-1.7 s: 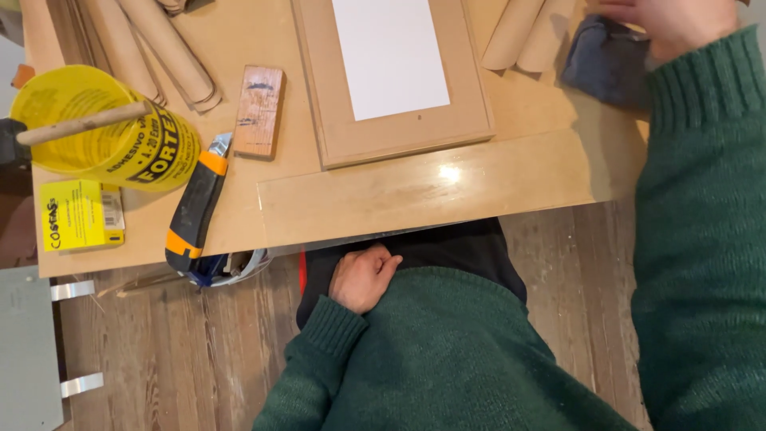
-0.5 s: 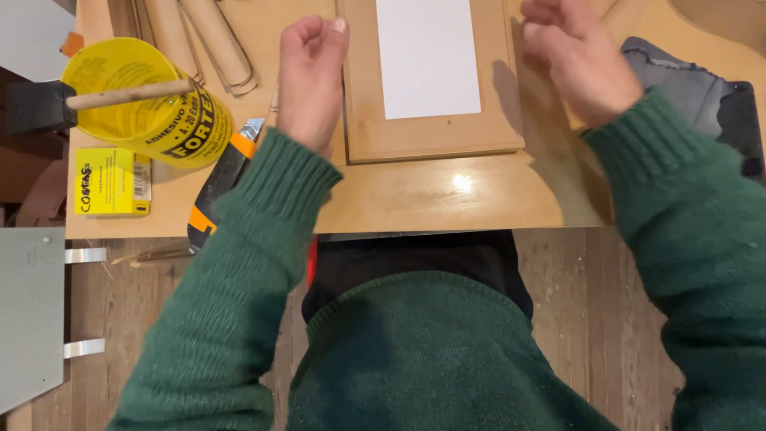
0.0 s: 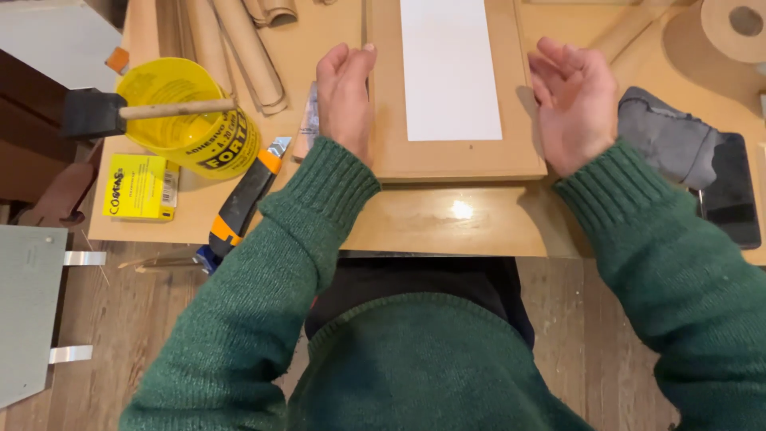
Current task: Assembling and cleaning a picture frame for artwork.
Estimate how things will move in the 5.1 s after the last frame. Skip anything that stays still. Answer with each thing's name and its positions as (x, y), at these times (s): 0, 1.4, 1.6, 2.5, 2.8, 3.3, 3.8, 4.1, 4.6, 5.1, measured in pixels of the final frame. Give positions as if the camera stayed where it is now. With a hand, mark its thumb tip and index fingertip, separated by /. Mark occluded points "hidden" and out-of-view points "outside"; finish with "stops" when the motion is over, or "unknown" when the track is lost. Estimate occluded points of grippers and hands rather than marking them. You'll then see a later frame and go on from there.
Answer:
wooden picture frame with white sheet: (450, 62) (505, 380) (516, 382) (591, 319) (563, 298) (467, 98) (441, 73) (439, 75) (432, 79) (439, 66)
dark grey cloth: (666, 141) (666, 141) (666, 141) (666, 141) (666, 141) (666, 141) (666, 141) (666, 141) (633, 153) (646, 117)
left hand: (364, 45)/(345, 40) (493, 330)/(485, 215) (551, 376)/(555, 242) outside outside/(507, 383) (393, 56)/(414, 83) (380, 35)/(347, 36) (392, 37)/(348, 30) (383, 41)/(356, 27) (447, 116)/(416, 45)
right hand: (575, 50)/(546, 44) (747, 430)/(708, 319) (578, 315)/(568, 240) (645, 362)/(630, 325) (649, 308)/(637, 273) (525, 125)/(521, 133) (490, 89)/(526, 132) (486, 94)/(529, 115) (601, 103)/(626, 98) (636, 137)/(657, 116)

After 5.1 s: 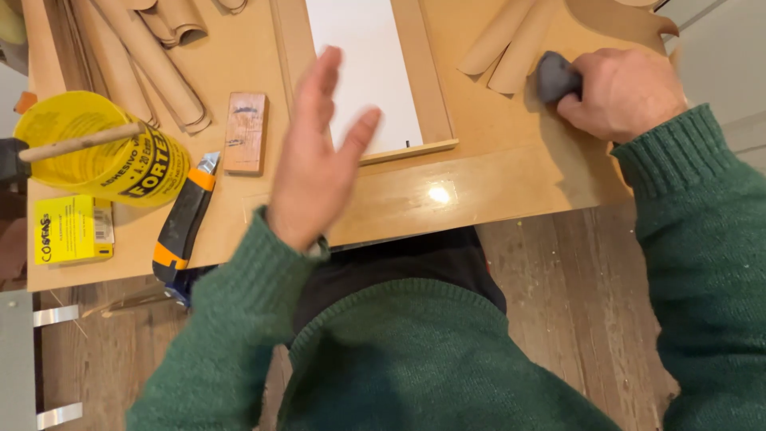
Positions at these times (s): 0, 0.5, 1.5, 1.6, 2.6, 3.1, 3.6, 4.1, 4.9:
dark grey cloth: (560, 79) (444, 211) outside outside outside outside outside outside outside
left hand: (367, 112)/(324, 48) (421, 236)/(435, 175) (356, 163)/(302, 103) (360, 165)/(303, 91) (367, 155)/(298, 82) (361, 151)/(295, 83) (349, 162)/(300, 84) (336, 160)/(296, 89) (342, 185)/(292, 95)
right hand: (565, 101)/(580, 78) (458, 248)/(446, 204) outside outside outside outside outside outside outside

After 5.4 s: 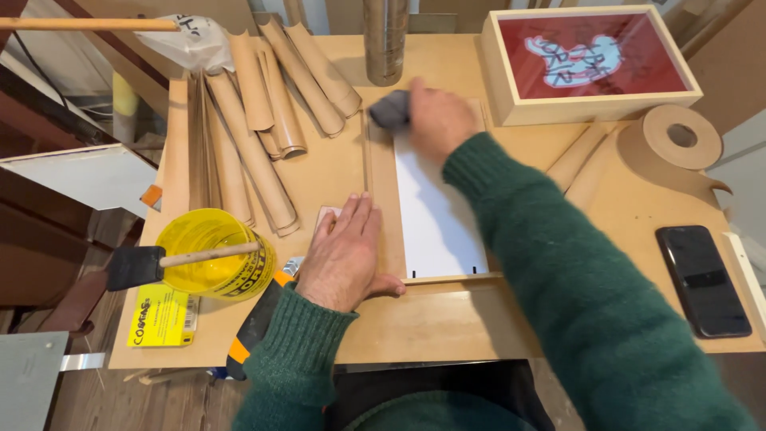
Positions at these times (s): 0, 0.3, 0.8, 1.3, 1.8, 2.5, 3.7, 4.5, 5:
dark grey cloth: (391, 111) (350, 124) (444, 76) (356, 109) (354, 101) (436, 107) (654, 209) stops
brown paper tape strip: (577, 156) (577, 156) (577, 156) (577, 156) (577, 156) (577, 156) (541, 259) (473, 345) (460, 344)
left hand: (401, 296)/(373, 207) (400, 297)/(374, 206) (399, 298)/(373, 207) (400, 295)/(370, 206) (402, 291)/(372, 201) (405, 293)/(374, 206) (453, 407)/(445, 381) (409, 350)/(412, 327) (399, 349)/(395, 324)
right hand: (417, 120)/(419, 97) (378, 125)/(378, 107) (455, 93)/(459, 63) (370, 108)/(365, 83) (375, 117)/(362, 89) (449, 114)/(444, 87) (547, 322)/(538, 314) (550, 343)/(553, 353) (533, 346)/(547, 353)

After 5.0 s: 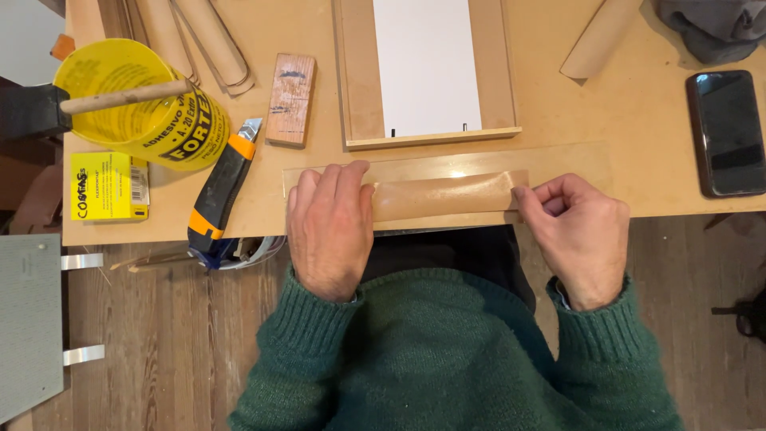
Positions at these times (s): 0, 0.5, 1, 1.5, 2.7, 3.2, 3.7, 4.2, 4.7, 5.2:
black foam brush with wooden handle: (93, 102) (93, 102) (93, 102) (108, 86) (526, 176) (442, 172) (577, 153) (597, 158) (557, 181) (554, 188)
black and orange utility knife: (224, 186) (224, 186) (224, 186) (247, 175) (326, 214) (326, 218) (325, 221) (325, 224) stops
left hand: (368, 190)/(363, 161) (360, 194)/(355, 165) (248, 210)/(234, 189) (242, 209)/(218, 178) (297, 250)/(312, 199) (288, 257)/(310, 205) (302, 250)/(314, 204) (302, 250)/(315, 205) (302, 249)/(313, 205) (294, 253)/(310, 211)
right hand: (522, 190)/(536, 199) (530, 179)/(555, 199) (268, 123)/(270, 103) (113, 79)/(115, 60) (512, 168)/(527, 171) (448, 172)/(445, 162) (585, 156)/(571, 161) (599, 155)/(584, 156) (574, 174)/(560, 178) (567, 186)/(553, 190)

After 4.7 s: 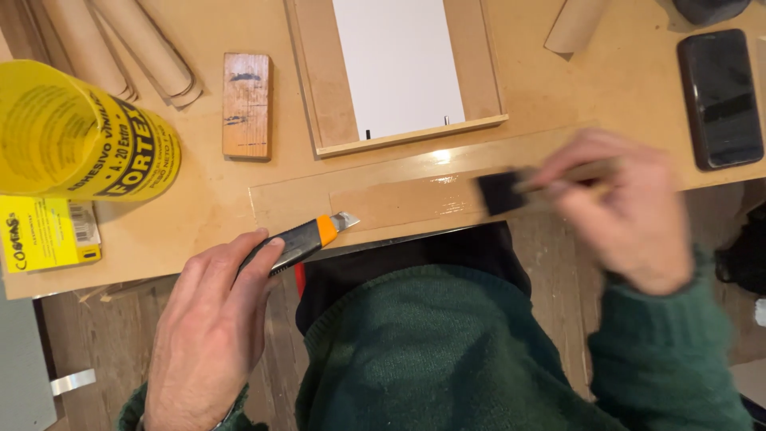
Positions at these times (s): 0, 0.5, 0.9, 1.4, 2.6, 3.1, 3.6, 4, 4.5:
black foam brush with wooden handle: (545, 183) (542, 189) (565, 186) (389, 188) (311, 257) (302, 248) (260, 242) (331, 210) (314, 239)
black and orange utility knife: (291, 245) (294, 245) (230, 223) (206, 196) (189, 199) stops
left hand: (270, 286)/(275, 238) (262, 289)/(273, 244) (218, 256)/(204, 225) (209, 227)/(177, 209) (193, 229)/(165, 212) stops
right hand: (564, 179)/(548, 181) (557, 192)/(541, 194) (561, 167)/(581, 159) (379, 189)/(404, 183) (324, 267)/(321, 252) (311, 257)/(318, 246) (282, 248)/(296, 233) (360, 221)/(386, 212) (343, 250)/(358, 238)

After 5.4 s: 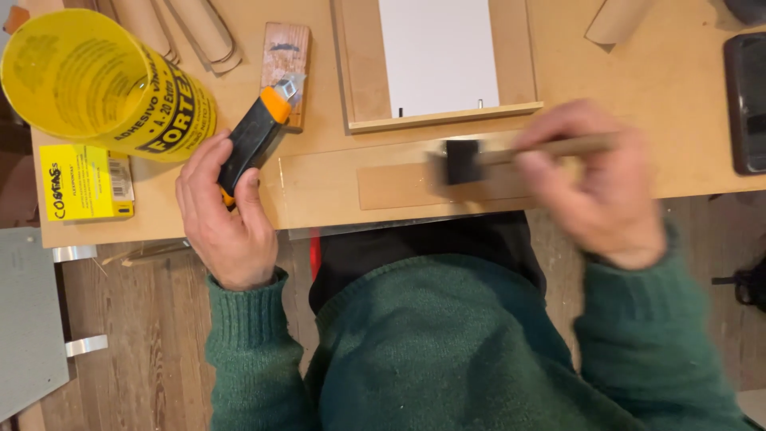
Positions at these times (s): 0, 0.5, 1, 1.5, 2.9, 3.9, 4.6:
brown paper tape strip: (429, 184) (429, 184) (429, 184) (429, 184) (429, 184) (421, 172) (415, 173)
black foam brush with wooden handle: (521, 153) (630, 156) (726, 52) (28, 35) (128, 5) stops
black and orange utility knife: (255, 136) (256, 130) (255, 123) (234, 129) (623, 217) (608, 219) (697, 118)
left hand: (251, 169)/(227, 149) (252, 164)/(229, 145) (248, 160)/(218, 134) (239, 159)/(205, 126) (489, 246)/(491, 229) (538, 178)/(546, 167) (523, 185)/(528, 170)
right hand: (532, 155)/(533, 151) (640, 154)/(635, 152) (754, 143)/(725, 132) (117, 36)/(62, 34) (644, 225)/(624, 201) (630, 223)/(608, 202) (659, 151)/(716, 113)

